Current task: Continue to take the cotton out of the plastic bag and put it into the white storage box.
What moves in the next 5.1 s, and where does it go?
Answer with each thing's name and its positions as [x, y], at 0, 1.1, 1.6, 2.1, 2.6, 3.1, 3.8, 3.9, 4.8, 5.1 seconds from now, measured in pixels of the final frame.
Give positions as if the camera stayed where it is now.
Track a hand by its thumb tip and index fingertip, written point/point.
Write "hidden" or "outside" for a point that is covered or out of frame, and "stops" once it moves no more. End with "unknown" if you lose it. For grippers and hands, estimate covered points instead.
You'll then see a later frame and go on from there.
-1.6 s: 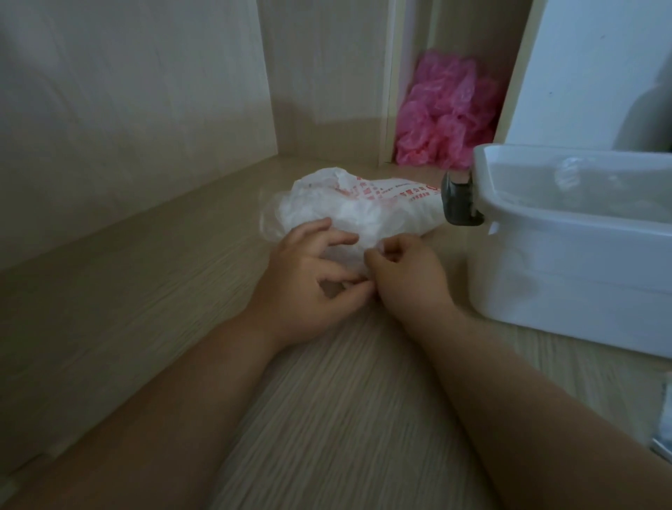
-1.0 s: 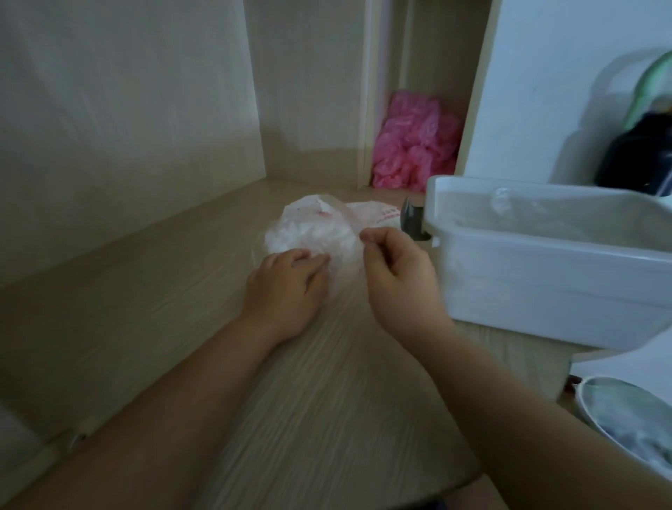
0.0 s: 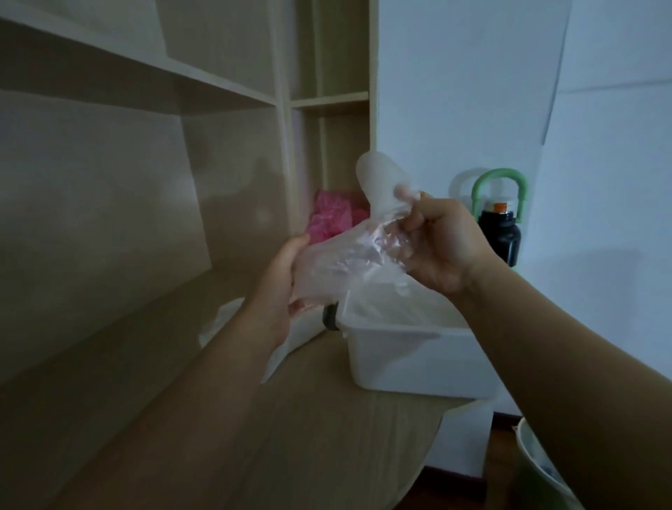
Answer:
clear disposable plastic glove: [359, 244] [420, 302] [418, 323] hidden hidden hidden hidden hidden hidden hidden
clear disposable plastic glove: hidden hidden hidden hidden hidden hidden [239, 348] [249, 342] [266, 346] [269, 337]
left hand: [312, 236]/[335, 254] [356, 251]/[354, 234] [401, 332]/[407, 324] [369, 278]/[370, 281] [216, 341]/[221, 327] [235, 347]/[237, 338] [221, 339]/[230, 334] [222, 341]/[228, 332] [263, 360]/[257, 322] [274, 354]/[278, 347]
right hand: [395, 228]/[407, 209] [485, 294]/[484, 274] [433, 335]/[436, 332] [411, 272]/[426, 294] [257, 331]/[256, 311] [256, 352]/[268, 319] [255, 348]/[251, 356] [264, 339]/[257, 349] [259, 322]/[242, 333] [281, 309]/[261, 323]

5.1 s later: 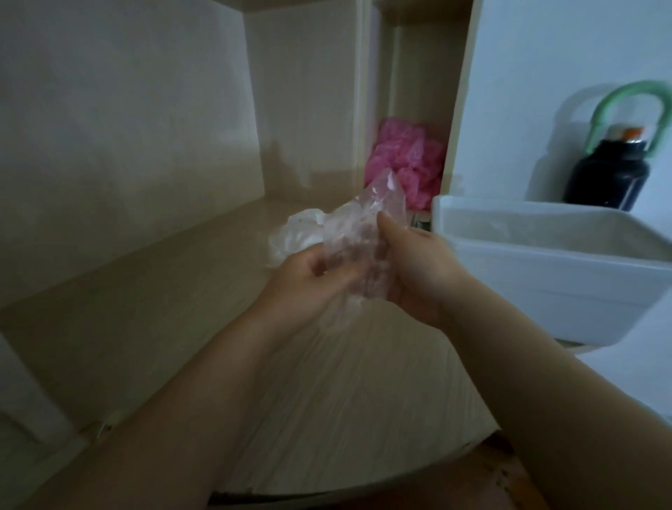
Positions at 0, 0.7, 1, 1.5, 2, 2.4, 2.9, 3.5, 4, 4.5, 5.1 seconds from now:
clear disposable plastic glove: [359, 242] [454, 193] [530, 213] [519, 251] hidden hidden hidden hidden hidden hidden hidden
clear disposable plastic glove: hidden hidden hidden hidden hidden hidden hidden [325, 255] [321, 257] [297, 249] [315, 262]
left hand: [369, 258]/[369, 254] [377, 136]/[356, 109] [520, 226]/[517, 219] [489, 271]/[495, 275] [439, 174]/[437, 170] [302, 238]/[302, 219] [298, 258]/[295, 251] [330, 263]/[318, 251] [342, 281]/[341, 281] [285, 230]/[301, 222] [298, 248]/[291, 244]
right hand: [375, 212]/[348, 229] [516, 189]/[511, 200] [585, 212]/[598, 218] [549, 255]/[539, 244] [475, 177]/[469, 186] [337, 241]/[333, 217] [324, 269]/[335, 239] [336, 251]/[336, 266] [329, 254]/[334, 275] [311, 278]/[346, 235] [331, 266]/[335, 259]

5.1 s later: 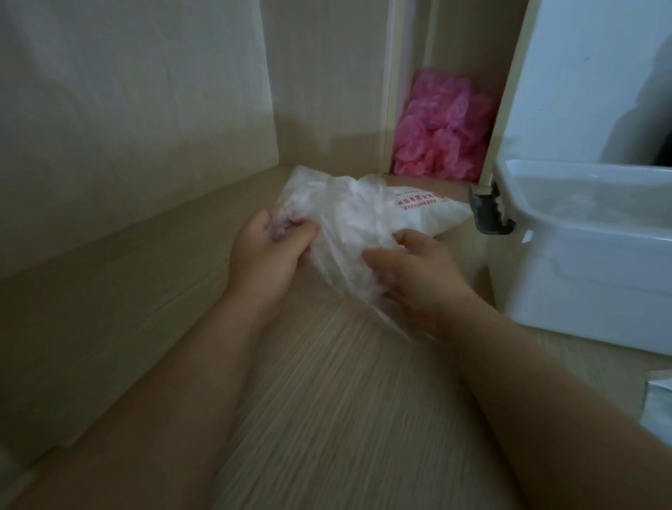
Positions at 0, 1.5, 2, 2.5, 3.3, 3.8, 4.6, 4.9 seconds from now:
clear disposable plastic glove: [341, 242] [474, 156] [603, 170] [660, 215] [564, 196] stops
left hand: [319, 223]/[310, 218] [510, 80]/[482, 99] [523, 82]/[508, 46] [618, 239]/[612, 241] [563, 204]/[573, 209] [334, 174]/[344, 169] [302, 240]/[299, 226] [316, 248]/[305, 214]
right hand: [361, 248]/[364, 238] [596, 100]/[609, 97] outside outside [595, 199]/[586, 205] [403, 142]/[380, 133] [351, 248]/[362, 210] [353, 246]/[356, 249]

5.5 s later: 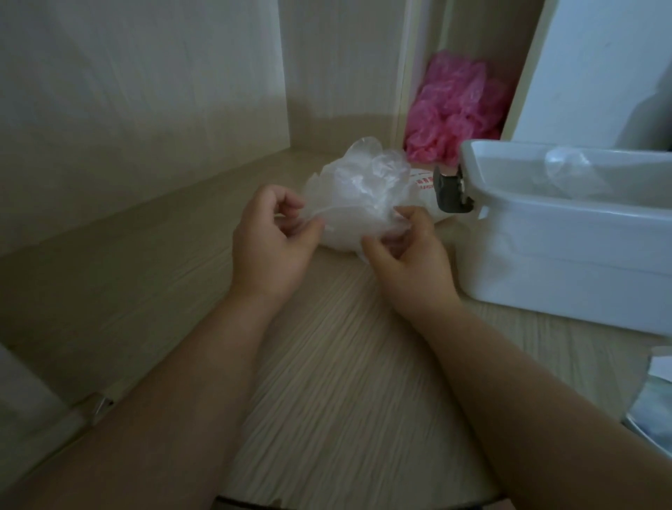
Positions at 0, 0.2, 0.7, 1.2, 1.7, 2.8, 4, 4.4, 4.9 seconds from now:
clear disposable plastic glove: [357, 202] [357, 209] [330, 209] [345, 229] [432, 166] [564, 104] [568, 184] stops
left hand: [324, 220]/[306, 208] [357, 249]/[344, 220] [303, 192]/[318, 191] [330, 218]/[345, 213] [387, 145]/[400, 145] [504, 38]/[513, 19] [568, 118]/[577, 115] [354, 206]/[341, 189] [327, 219]/[328, 210]
right hand: [367, 230]/[378, 219] [367, 231]/[360, 237] [335, 231]/[389, 189] [349, 236]/[334, 238] [512, 170]/[546, 42] [638, 75]/[638, 71] [626, 124]/[578, 119] [365, 185]/[349, 153] [363, 220]/[369, 184]

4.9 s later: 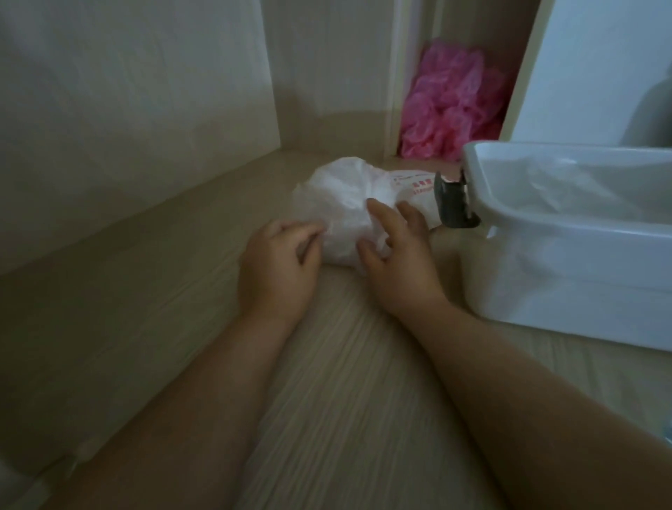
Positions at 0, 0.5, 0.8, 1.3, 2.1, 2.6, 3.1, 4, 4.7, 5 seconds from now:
clear disposable plastic glove: [341, 216] [348, 217] [345, 214] [328, 208] [390, 240] [415, 200] [406, 189] [548, 110] [602, 194] [659, 216]
left hand: [320, 235]/[320, 223] [348, 240]/[333, 229] [342, 248]/[336, 258] [350, 233]/[355, 256] [377, 252]/[375, 247] [375, 152]/[374, 164] [343, 153]/[354, 173] [481, 106]/[417, 26] [554, 23]/outside [626, 232]/[606, 215]
right hand: [359, 234]/[364, 194] [355, 241]/[353, 249] [377, 225]/[382, 221] [347, 260]/[352, 274] [424, 215]/[383, 194] [475, 95]/[474, 124] [416, 102]/[438, 105] outside/[566, 30] outside outside

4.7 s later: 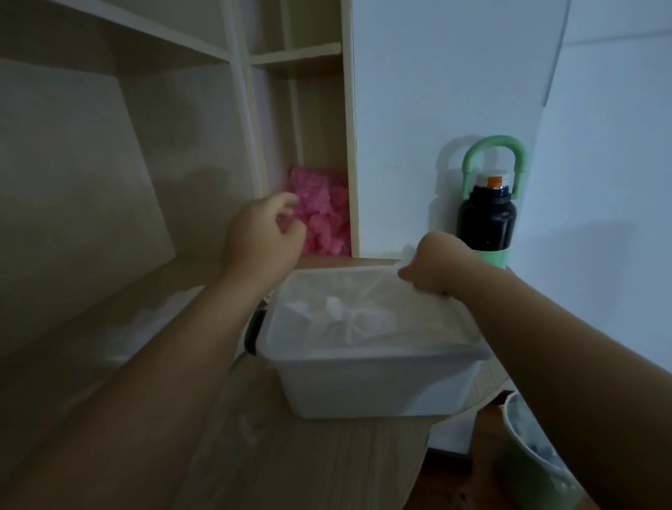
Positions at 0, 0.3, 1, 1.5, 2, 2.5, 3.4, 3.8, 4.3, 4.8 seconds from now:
clear disposable plastic glove: [357, 310] [389, 322] [389, 322] hidden hidden hidden hidden hidden hidden hidden
clear disposable plastic glove: [231, 431] [231, 431] [231, 431] [247, 408] [226, 354] [238, 260] [317, 301] [334, 304] [266, 213] [372, 263]
left hand: [292, 217]/[297, 197] [365, 340]/[368, 321] [306, 263]/[317, 258] [206, 479]/[210, 457] [138, 369]/[148, 334] [187, 275]/[187, 266] [270, 229]/[269, 234] [268, 213]/[272, 225] [219, 188]/[216, 207] [372, 297]/[377, 301]
right hand: [402, 268]/[420, 274] [407, 262]/[414, 240] [352, 269]/[344, 258] [252, 435]/[260, 403] [198, 318]/[223, 330] [252, 236]/[257, 261] [322, 245]/[326, 263] [346, 242]/[347, 255] [349, 200]/[364, 206] [370, 218]/[376, 243]

